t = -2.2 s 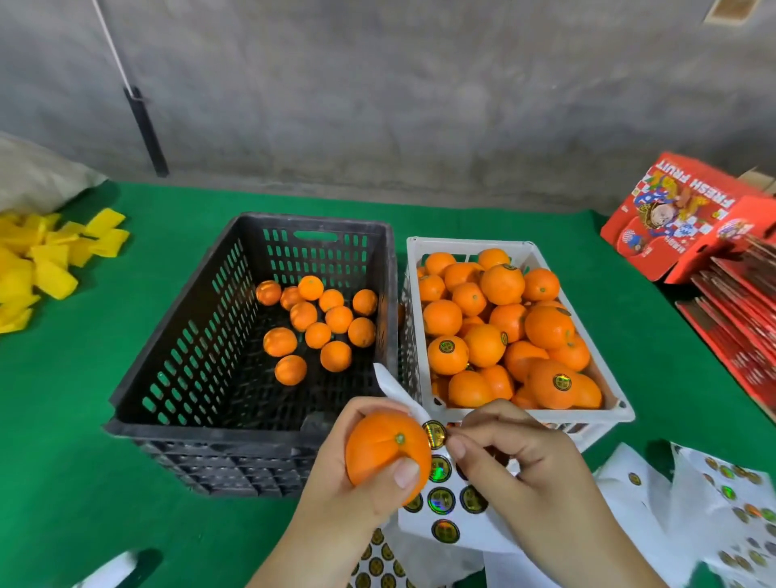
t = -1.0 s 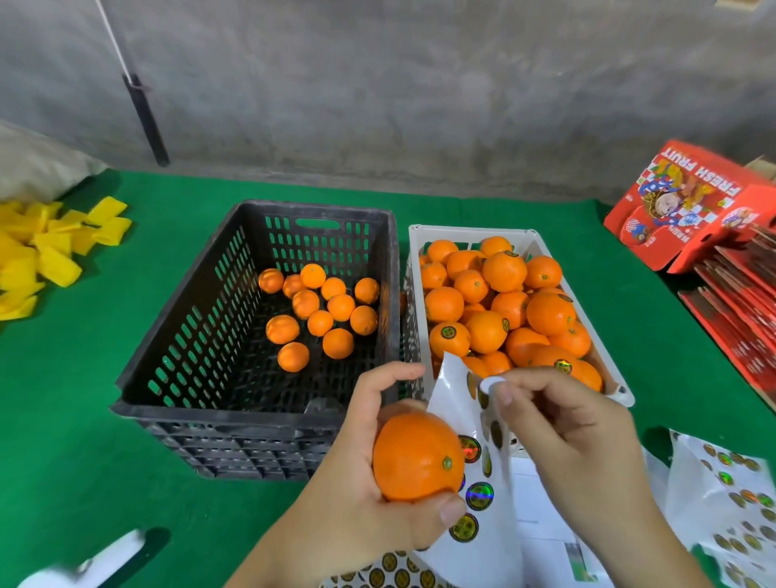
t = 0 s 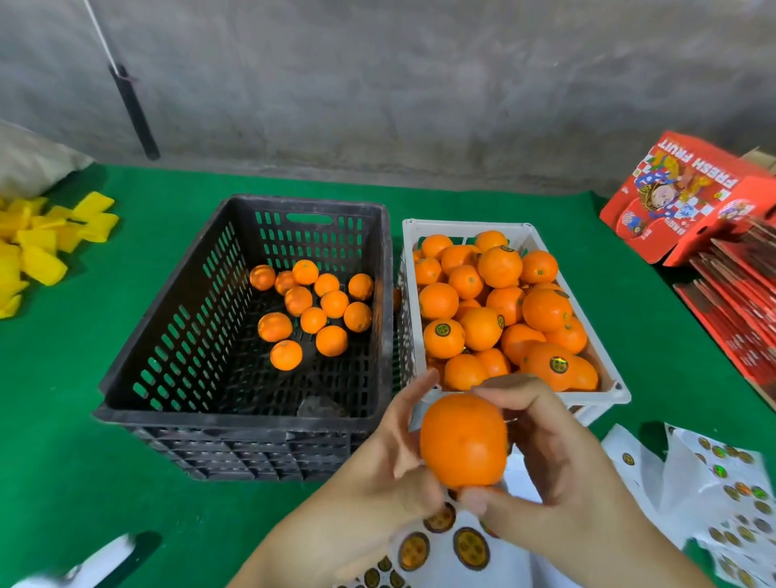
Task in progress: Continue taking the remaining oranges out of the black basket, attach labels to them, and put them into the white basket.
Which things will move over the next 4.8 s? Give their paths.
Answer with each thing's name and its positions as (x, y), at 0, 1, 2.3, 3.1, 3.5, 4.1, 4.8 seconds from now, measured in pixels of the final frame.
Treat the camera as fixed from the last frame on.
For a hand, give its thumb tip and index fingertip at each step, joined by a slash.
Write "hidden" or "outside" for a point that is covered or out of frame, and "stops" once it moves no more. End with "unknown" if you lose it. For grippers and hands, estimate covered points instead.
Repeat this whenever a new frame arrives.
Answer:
white sticker sheet: (461, 543) (421, 358) (444, 385) (498, 570) (502, 575) (521, 421) (407, 351)
orange: (463, 441) (508, 351) (508, 351) (508, 351) hidden hidden hidden
orange: (286, 355) (286, 355) (341, 368) (413, 477) (434, 438) (501, 351) (484, 267)
left hand: (468, 446)/(443, 379) (377, 347)/(398, 326) (393, 373)/(382, 343) (476, 554)/(425, 374) (493, 505)/(443, 347) (501, 392)/(460, 304) (403, 358)/(393, 326)
right hand: (449, 491)/(460, 388) (434, 383)/(428, 353) (463, 398)/(468, 362) (476, 436)/(473, 451) (503, 448)/(480, 409) (505, 332)/(537, 324) (473, 285)/(445, 275)

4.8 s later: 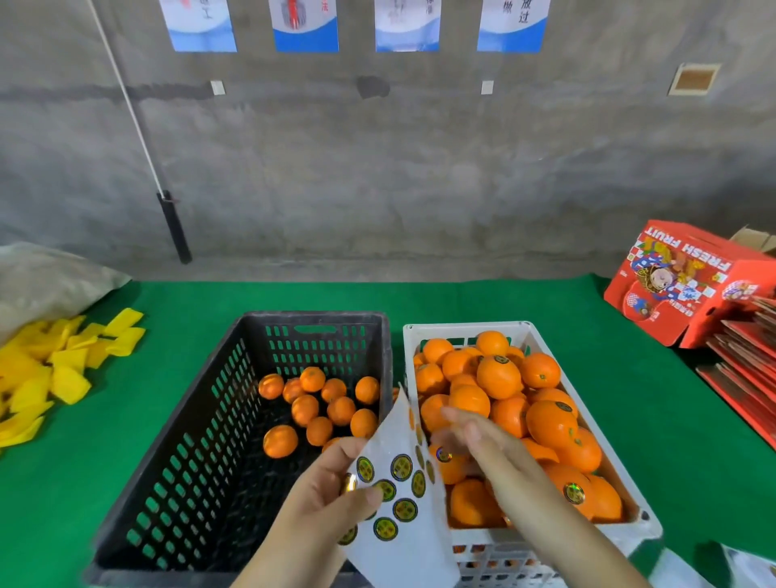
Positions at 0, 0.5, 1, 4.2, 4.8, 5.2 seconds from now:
white sticker sheet: (398, 500) (457, 415) (456, 410) (396, 483) (423, 485) (442, 449)
orange: (333, 445) (335, 449) (336, 454) (490, 477) (514, 425) (514, 425)
left hand: (392, 512)/(385, 466) (358, 463)/(353, 434) (343, 475)/(327, 434) (396, 491)/(396, 439) (393, 463)/(411, 436) (321, 455)/(327, 424)
right hand: (456, 430)/(435, 405) (481, 414)/(474, 396) (476, 410)/(466, 378) (484, 495)/(493, 453) (455, 462)/(433, 446) (478, 435)/(468, 411)

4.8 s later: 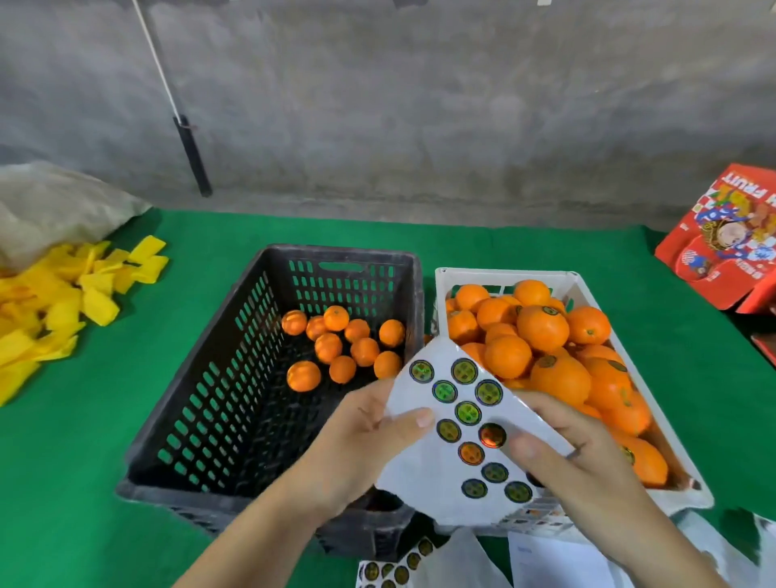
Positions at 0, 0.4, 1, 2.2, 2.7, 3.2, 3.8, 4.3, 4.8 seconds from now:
white sticker sheet: (467, 439) (485, 401) (475, 393) outside outside (397, 457) (415, 453) (409, 392) (436, 405)
orange: (342, 369) (348, 359) (360, 341) (424, 526) (448, 542) (468, 302) (465, 326) stops
orange: (303, 376) (303, 376) (303, 376) (303, 376) (303, 376) (303, 376) (303, 376) (308, 375) (348, 336)
left hand: (433, 413)/(453, 386) (344, 393)/(351, 363) (381, 340)/(374, 341) outside/(450, 471) (411, 453)/(471, 466) (375, 440)/(375, 396) (372, 409)/(379, 382) (309, 389)/(314, 350) (373, 342)/(365, 340)
right hand: (511, 420)/(479, 398) (530, 391)/(517, 364) (518, 379)/(505, 350) (484, 542)/(463, 527) outside/(430, 514) (472, 325)/(461, 292) (425, 411)/(403, 377) (435, 375)/(441, 339) (474, 405)/(466, 359)

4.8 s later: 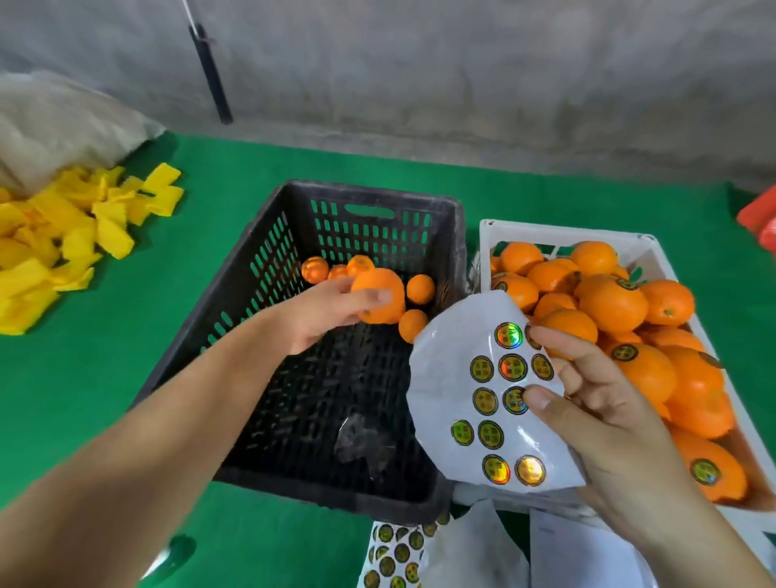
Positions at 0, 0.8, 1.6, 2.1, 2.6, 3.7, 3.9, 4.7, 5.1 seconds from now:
white sticker sheet: (485, 394) outside outside (504, 569) (502, 483) (523, 385) (526, 372) (496, 457) (548, 552)
orange: (378, 296) outside outside (660, 343) (523, 253) (517, 253) stops
orange: (412, 325) (412, 325) (412, 325) (412, 325) (412, 325) hidden hidden (373, 531) (411, 585)
left hand: (407, 305)/(396, 300) outside/(452, 486) outside/(533, 510) (489, 492)/(459, 405) (472, 446)/(451, 375) unknown
right hand: (534, 400)/(529, 342) (636, 566)/(578, 531) outside/(507, 530) (616, 394)/(682, 304) (539, 270)/(505, 238) unknown

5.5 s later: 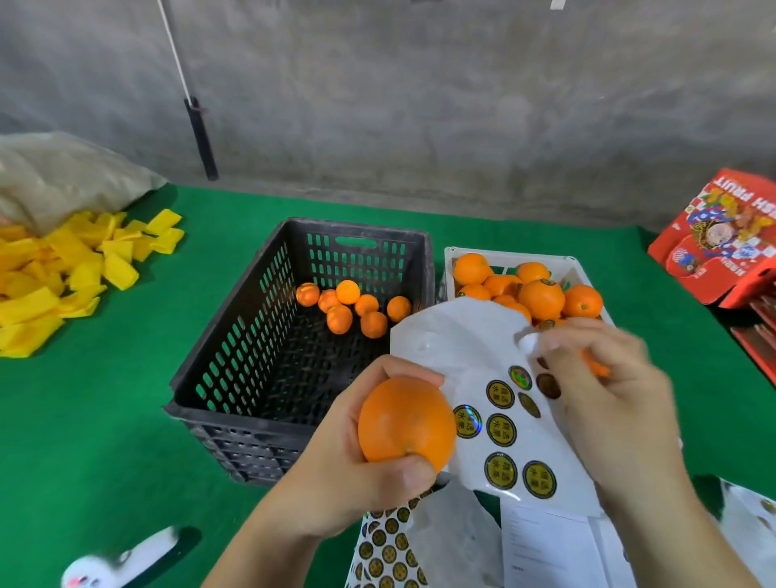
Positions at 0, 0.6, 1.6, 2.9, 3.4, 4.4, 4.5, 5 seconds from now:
white sticker sheet: (491, 400) (483, 365) (491, 399) (502, 359) (503, 327) (459, 345) (462, 353) (470, 380)
orange: (406, 427) (442, 438) (656, 399) (653, 392) stops
orange: (373, 324) (373, 324) (373, 324) (373, 324) (377, 322) (388, 367) (396, 382) (432, 418)
left hand: (445, 451)/(434, 379) (478, 425)/(473, 368) (437, 385)/(446, 353) (442, 350)/(432, 301) (374, 342)/(387, 317) (419, 351)/(444, 354) (430, 385)/(433, 351) (480, 451)/(443, 382)
right hand: (549, 342)/(532, 343) (439, 499)/(433, 399) (637, 419)/(700, 359) (514, 382)/(507, 354) (520, 344)/(515, 325) (480, 365)/(514, 327) (485, 371)/(564, 337) (491, 428)/(479, 436)

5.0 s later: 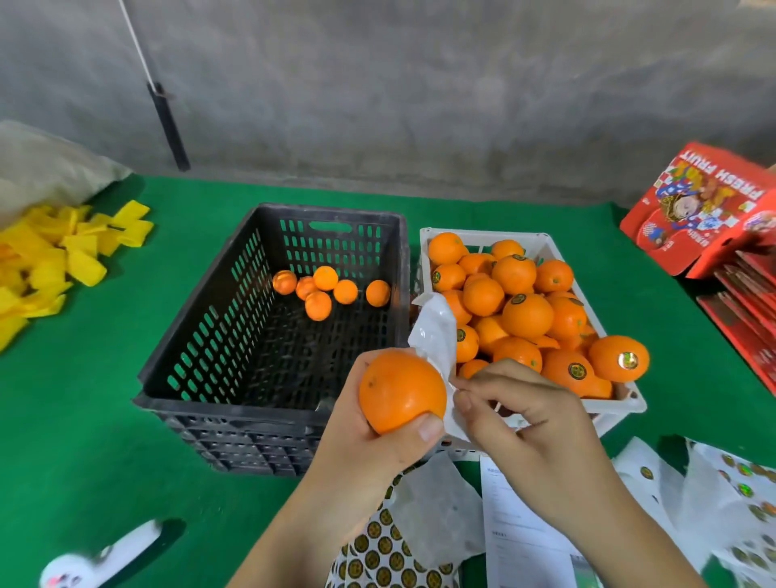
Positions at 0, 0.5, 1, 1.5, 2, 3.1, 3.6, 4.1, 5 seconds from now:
white sticker sheet: (436, 352) (436, 345) (417, 332) (417, 350) (416, 330) (430, 269) (429, 276) (427, 285) (440, 341)
orange: (401, 392) (415, 401) (425, 387) (555, 273) (526, 246) (519, 252) stops
orange: (318, 306) (318, 306) (318, 306) (318, 306) (318, 306) hidden (325, 313) (359, 276) hidden
left hand: (444, 417)/(412, 356) (459, 431)/(422, 354) (389, 338)/(422, 327) (356, 328)/(368, 307) (368, 316)/(377, 292) (360, 277)/(351, 273) (323, 326)/(329, 292) (360, 250)/(402, 261) unknown
right hand: (457, 396)/(446, 405) (459, 386)/(442, 369) (414, 440)/(442, 358) (536, 301)/(574, 258) (532, 267)/(514, 236) (438, 263)/(439, 233) unknown

